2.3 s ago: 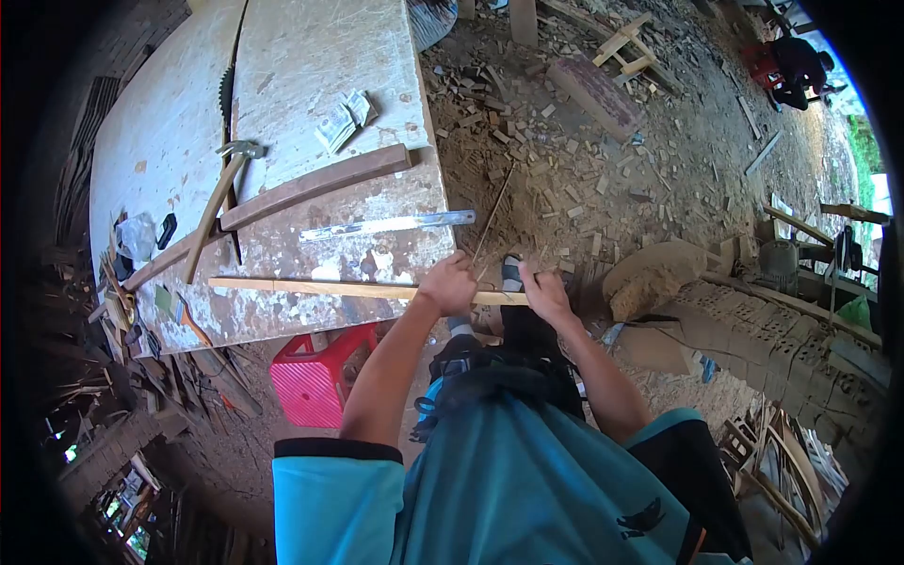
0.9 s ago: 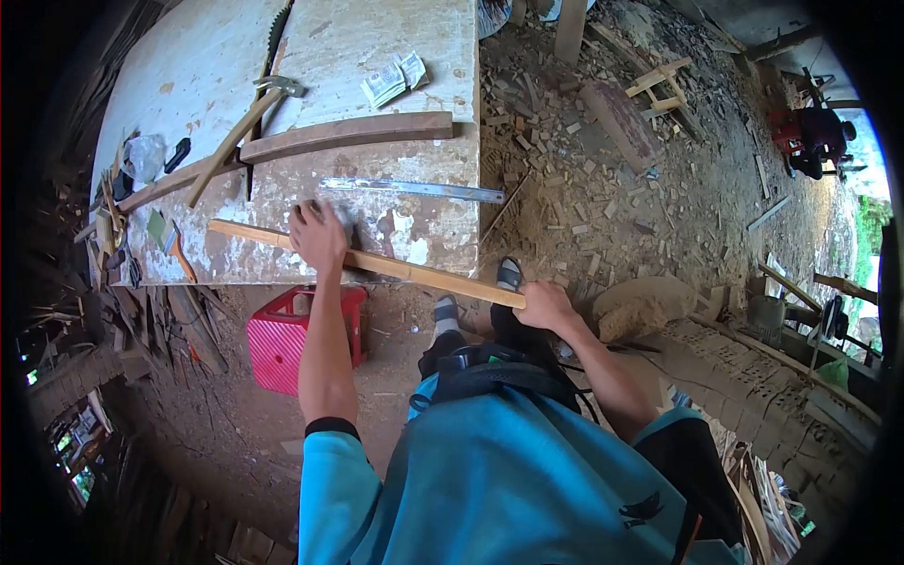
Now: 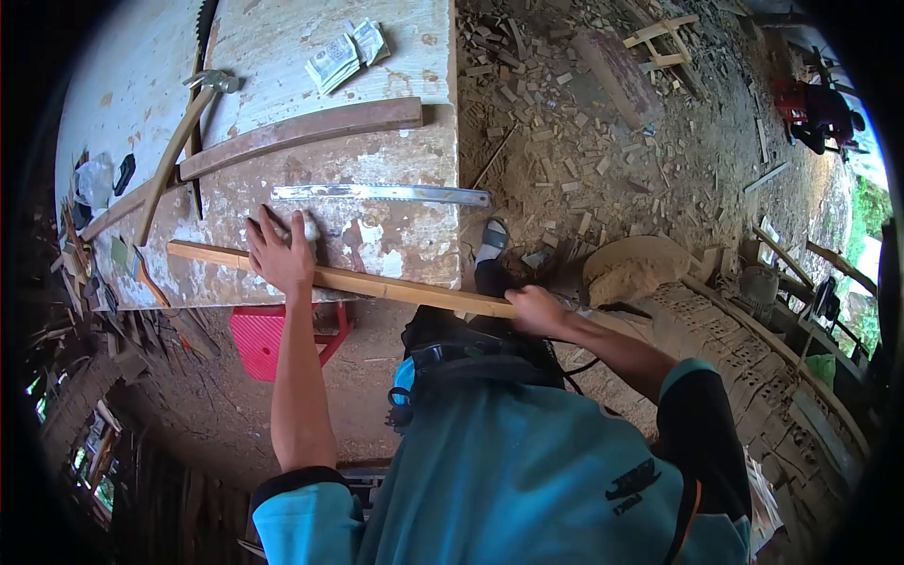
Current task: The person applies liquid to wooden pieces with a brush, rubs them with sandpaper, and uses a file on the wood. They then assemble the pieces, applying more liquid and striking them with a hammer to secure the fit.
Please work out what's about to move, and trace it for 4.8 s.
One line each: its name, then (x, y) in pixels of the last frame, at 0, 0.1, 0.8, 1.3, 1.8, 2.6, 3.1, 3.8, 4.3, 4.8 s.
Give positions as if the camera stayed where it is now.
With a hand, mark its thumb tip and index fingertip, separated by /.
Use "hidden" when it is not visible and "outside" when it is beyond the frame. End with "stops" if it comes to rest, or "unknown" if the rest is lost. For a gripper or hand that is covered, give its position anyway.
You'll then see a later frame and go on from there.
long light wooden strip: (342, 280) (344, 281) (313, 268) (304, 269) (311, 278) (308, 270) (302, 272) (303, 273) (292, 407) (287, 514)
short wooden offcut: hidden hidden hidden hidden hidden hidden hidden (492, 280) (555, 383) (302, 516)
left hand: (297, 215)/(259, 207) (298, 216)/(259, 209) (242, 249)/(214, 268) (239, 236)/(212, 263) unknown
right hand: (512, 321)/(514, 306) (510, 319)/(513, 307) (522, 260)/(513, 267) (534, 250)/(515, 266) (526, 248)/(515, 264) (506, 256)/(513, 263) (483, 225)/(490, 227) (486, 265)/(470, 280) (574, 455)/(512, 381) outside/(279, 517)

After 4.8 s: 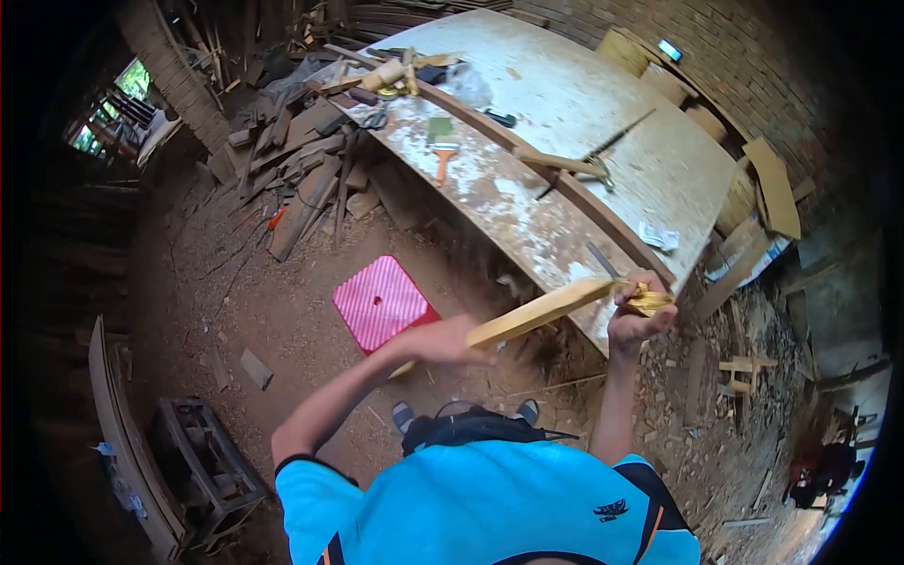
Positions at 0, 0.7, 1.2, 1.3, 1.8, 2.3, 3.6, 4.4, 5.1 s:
long light wooden strip: (497, 329) (258, 261) (298, 195) (317, 194) (373, 126) (361, 126) (339, 147) (339, 138) (325, 127)
short wooden offcut: (650, 301) (332, 260) (371, 185) (384, 180) (472, 167) stops
claw hammer with wooden handle: (568, 164) (568, 164) (568, 164) (568, 164) (568, 164) (566, 169) (394, 142) (407, 150) (394, 151)
left hand: (487, 359)/(482, 351) (253, 274)/(250, 273) (283, 201)/(291, 203) (301, 198)/(301, 205) (355, 124)/(351, 133) (355, 126)/(350, 125) (337, 140)/(332, 153) (335, 138)/(342, 139) (326, 133)/(342, 123)
right hand: (679, 314)/(627, 290) (306, 249)/(310, 251) (353, 167)/(356, 169) (368, 161)/(372, 162) (471, 153)/(481, 167) (554, 158)/(553, 168) (385, 135)/(394, 134) (398, 140)/(412, 140) (394, 132)/(415, 129)

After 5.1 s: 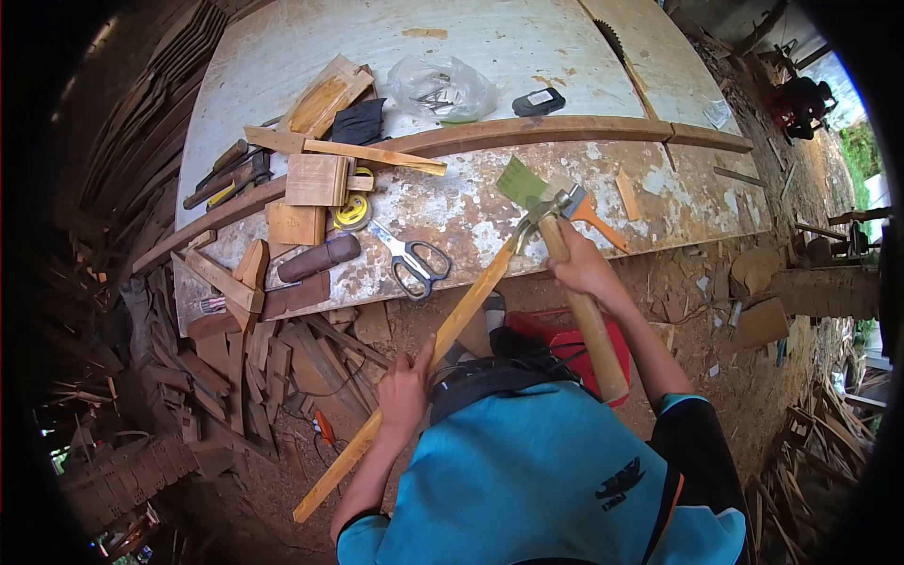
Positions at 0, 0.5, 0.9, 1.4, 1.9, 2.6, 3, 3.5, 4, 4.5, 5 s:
long light wooden strip: (417, 373) (400, 389) (395, 388) (381, 383) (367, 363) (355, 373) (354, 375) (352, 375) (363, 347) (347, 344) (297, 250)
claw hammer with wooden handle: (573, 278) (565, 297) (561, 305) (564, 303) (571, 312) (557, 299) (554, 311) (551, 308) (549, 349) (602, 277) (533, 245)
left hand: (428, 374)/(430, 336) (420, 371)/(432, 335) (416, 368)/(428, 331) (406, 360)/(424, 324) (392, 346)/(410, 315) (391, 350)/(410, 316) (391, 348)/(409, 314) (393, 348)/(413, 314) (397, 333)/(418, 302) (367, 339)/(380, 306) (326, 254)/(331, 248)
right hand: (550, 259)/(558, 223) (542, 265)/(548, 245) (540, 276)/(545, 260) (538, 276)/(542, 262) (540, 287)/(539, 261) (532, 273)/(536, 263) (531, 282)/(540, 264) (529, 279)/(532, 275) (512, 322)/(508, 314) (566, 259)/(567, 229) (499, 249)/(490, 229)

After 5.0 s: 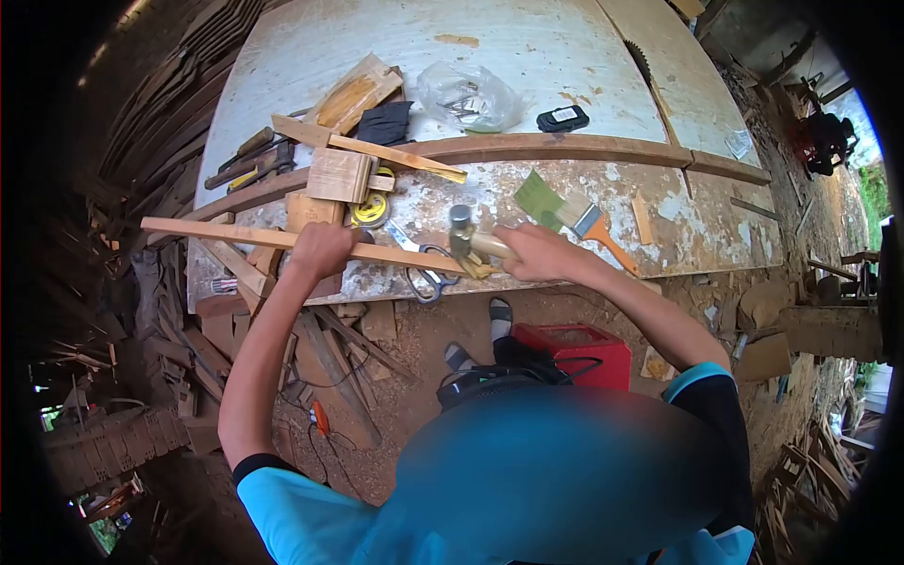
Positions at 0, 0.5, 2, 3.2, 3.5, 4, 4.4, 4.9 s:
long light wooden strip: (314, 242) (316, 261) (331, 271) (245, 276) (292, 274) (327, 291) stops
claw hammer with wooden handle: (544, 260) (540, 255) (558, 250) (596, 238) (541, 248) (520, 232) (512, 238) (530, 236)
left hand: (342, 249)/(347, 243) (339, 261)/(344, 258) (338, 270)/(343, 267) (247, 283)/(250, 267) (322, 272)/(326, 267) (342, 290)/(347, 280) (343, 289)/(345, 282) (345, 289)/(351, 278)
right hand: (510, 261)/(504, 240) (512, 261)/(504, 243) (512, 261)/(496, 250) (561, 253)/(538, 231) (518, 253)/(502, 231) (483, 262)/(461, 244) (476, 256)/(459, 242) (497, 254)/(478, 238)

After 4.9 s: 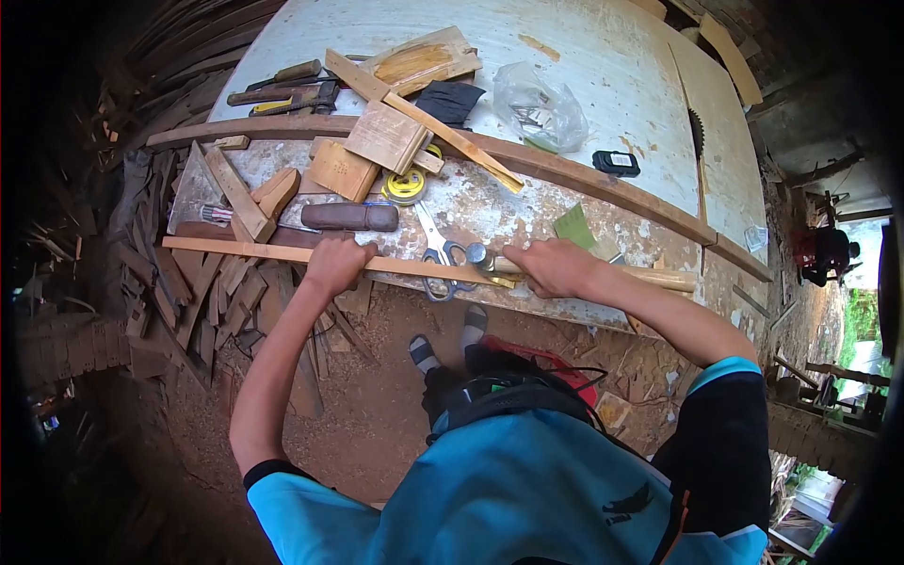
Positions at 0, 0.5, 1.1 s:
long light wooden strip: (336, 258) (335, 269) (380, 308)
claw hammer with wooden handle: (572, 271) (586, 275) (651, 324)
left hand: (355, 262)/(364, 252) (356, 269)/(363, 263) (408, 307)/(394, 292)
right hand: (533, 278)/(519, 256) (544, 283)/(529, 255) (664, 277)/(664, 276)

